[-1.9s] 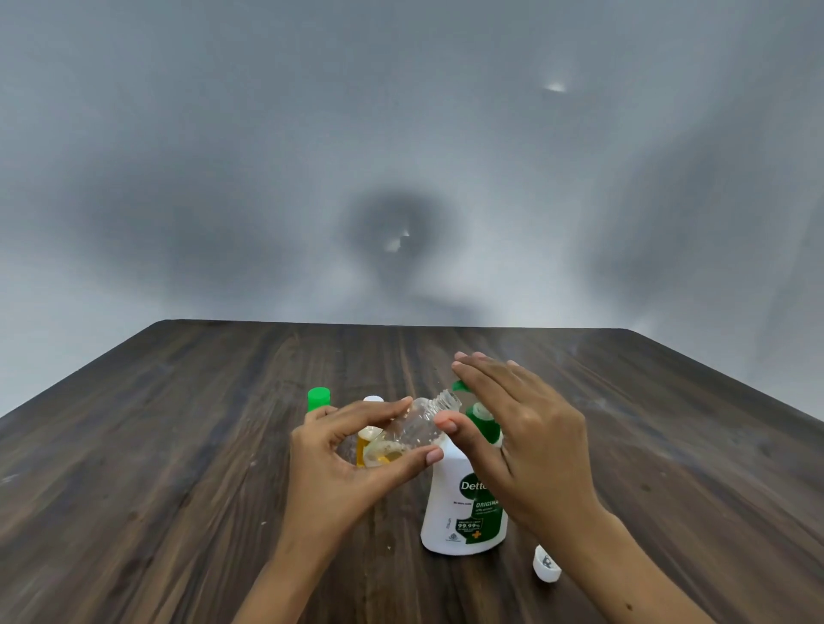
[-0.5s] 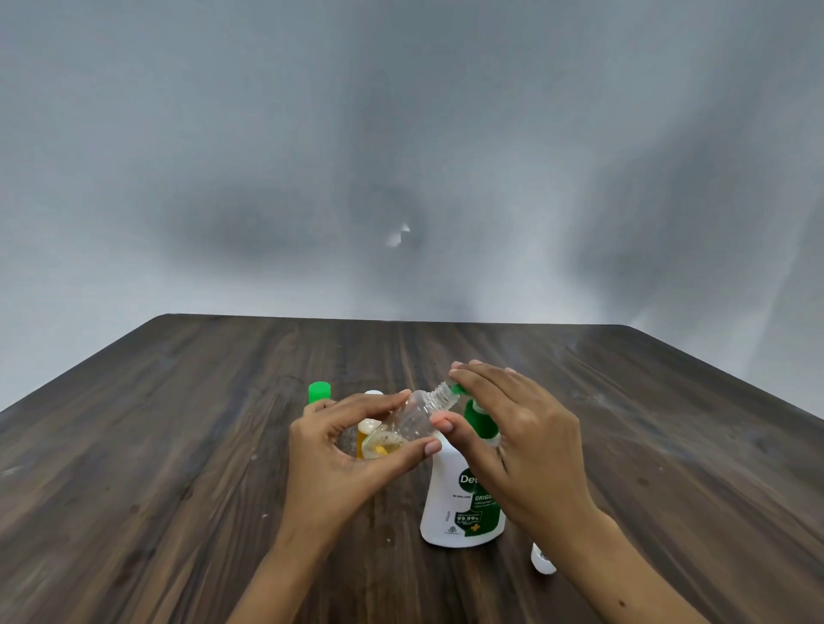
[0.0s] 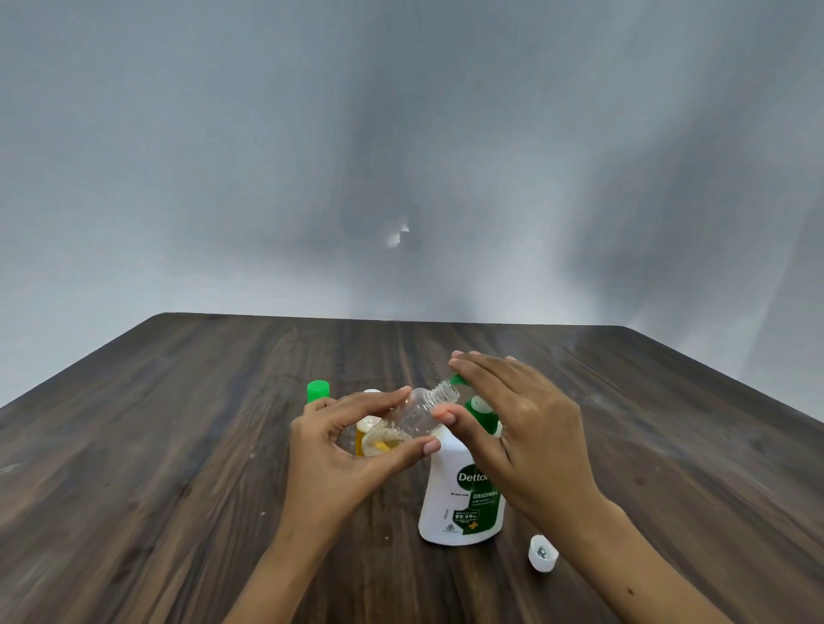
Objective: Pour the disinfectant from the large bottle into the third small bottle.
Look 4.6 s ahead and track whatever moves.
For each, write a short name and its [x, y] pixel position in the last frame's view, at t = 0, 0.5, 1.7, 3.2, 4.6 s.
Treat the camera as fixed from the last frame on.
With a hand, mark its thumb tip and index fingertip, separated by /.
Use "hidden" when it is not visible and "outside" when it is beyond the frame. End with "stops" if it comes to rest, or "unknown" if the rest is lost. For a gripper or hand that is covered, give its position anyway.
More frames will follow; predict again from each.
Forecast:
left hand: [440, 448]/[413, 389] [439, 443]/[410, 391] [437, 430]/[411, 384] [440, 430]/[415, 389] [446, 423]/[422, 377]

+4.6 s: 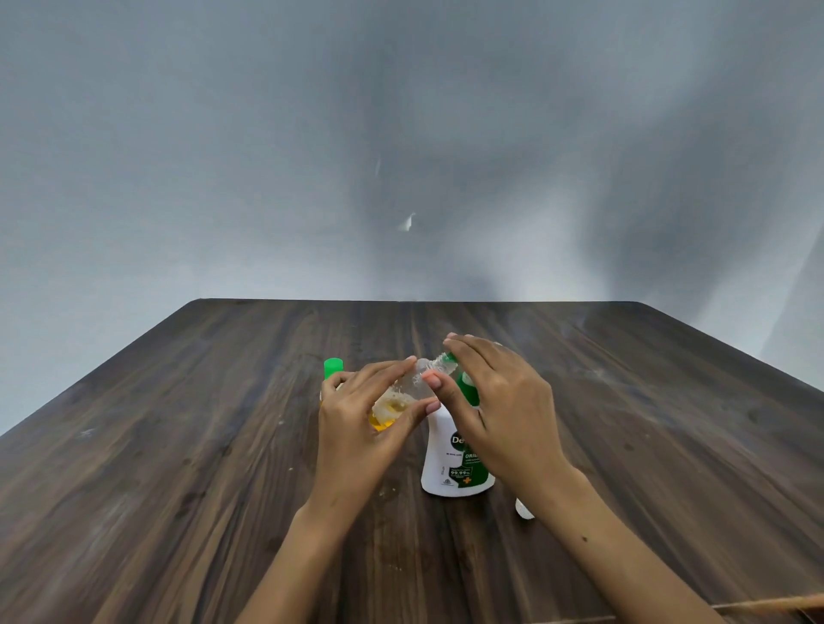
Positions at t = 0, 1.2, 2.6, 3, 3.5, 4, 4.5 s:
right hand: [432, 361]/[447, 343] [444, 375]/[448, 344] [444, 367]/[445, 341] [441, 360]/[444, 338] [446, 359]/[443, 344] [444, 374]/[445, 344] [442, 363]/[446, 343]

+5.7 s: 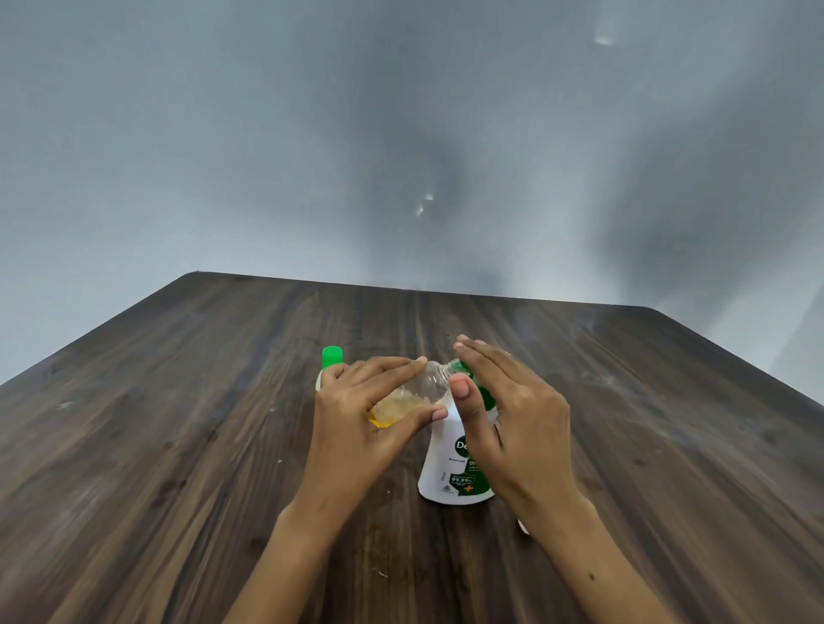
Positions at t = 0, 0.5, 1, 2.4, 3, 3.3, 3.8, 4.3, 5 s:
right hand: [462, 364]/[454, 343] [493, 353]/[459, 327] [478, 366]/[463, 331] [463, 364]/[457, 341] [465, 366]/[459, 336] [464, 365]/[459, 338] [462, 362]/[461, 336] [459, 365]/[457, 344] [454, 370]/[458, 342]

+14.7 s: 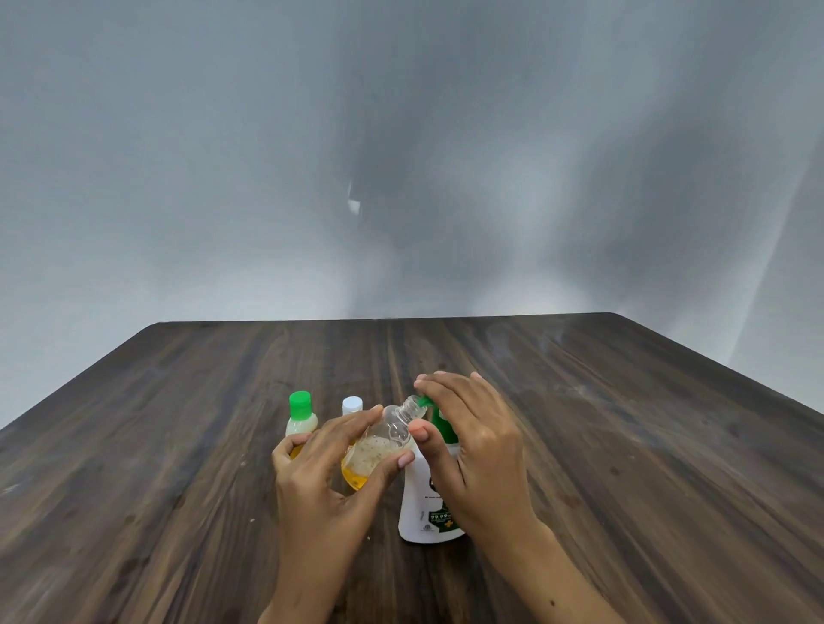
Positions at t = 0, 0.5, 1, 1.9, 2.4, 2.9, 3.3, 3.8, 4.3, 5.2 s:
right hand: [419, 404]/[418, 379] [415, 409]/[423, 364] [416, 403]/[419, 375] [412, 401]/[417, 378] [417, 402]/[418, 373] [416, 407]/[417, 381] [416, 409]/[417, 383] [418, 403]/[417, 380] [413, 402]/[418, 371] [409, 404]/[421, 371]

